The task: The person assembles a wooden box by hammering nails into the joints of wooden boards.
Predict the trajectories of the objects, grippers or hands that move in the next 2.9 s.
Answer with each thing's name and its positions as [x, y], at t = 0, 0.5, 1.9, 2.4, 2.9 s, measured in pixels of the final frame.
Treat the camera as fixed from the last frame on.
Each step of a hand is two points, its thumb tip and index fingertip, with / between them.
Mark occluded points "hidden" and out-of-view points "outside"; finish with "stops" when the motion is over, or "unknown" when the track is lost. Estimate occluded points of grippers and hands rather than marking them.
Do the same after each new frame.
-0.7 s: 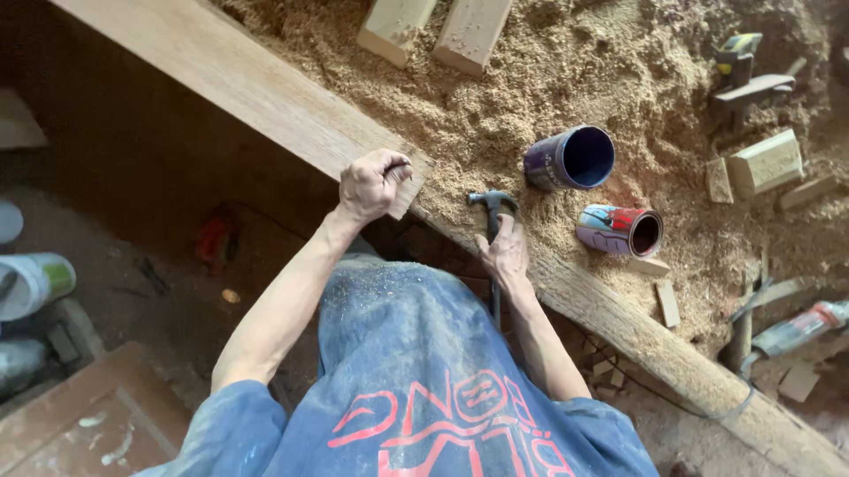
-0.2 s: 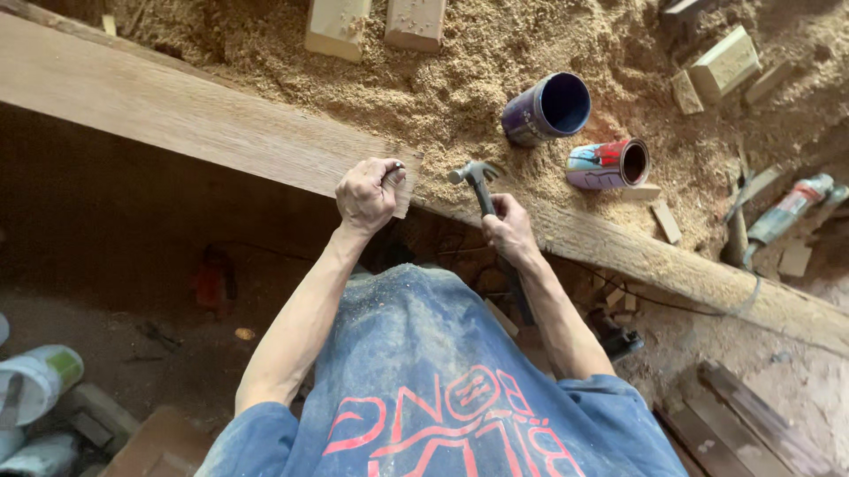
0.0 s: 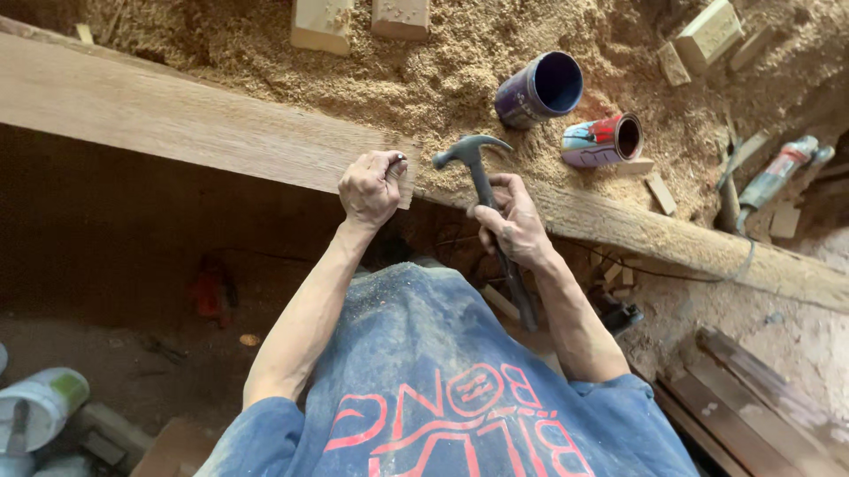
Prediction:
claw hammer with dark handle: [492, 212] [455, 215] [484, 218] [459, 235] [497, 205]
small metal nail: [399, 160] hidden [424, 164] stops
left hand: [405, 160]/[399, 158] [412, 161]/[405, 156] [414, 209]/[402, 129] [408, 221]/[417, 128] [405, 222]/[416, 140]
right hand: [478, 211]/[486, 183] [442, 209]/[450, 177] [479, 208]/[481, 186] [457, 210]/[455, 200] [490, 212]/[503, 183]

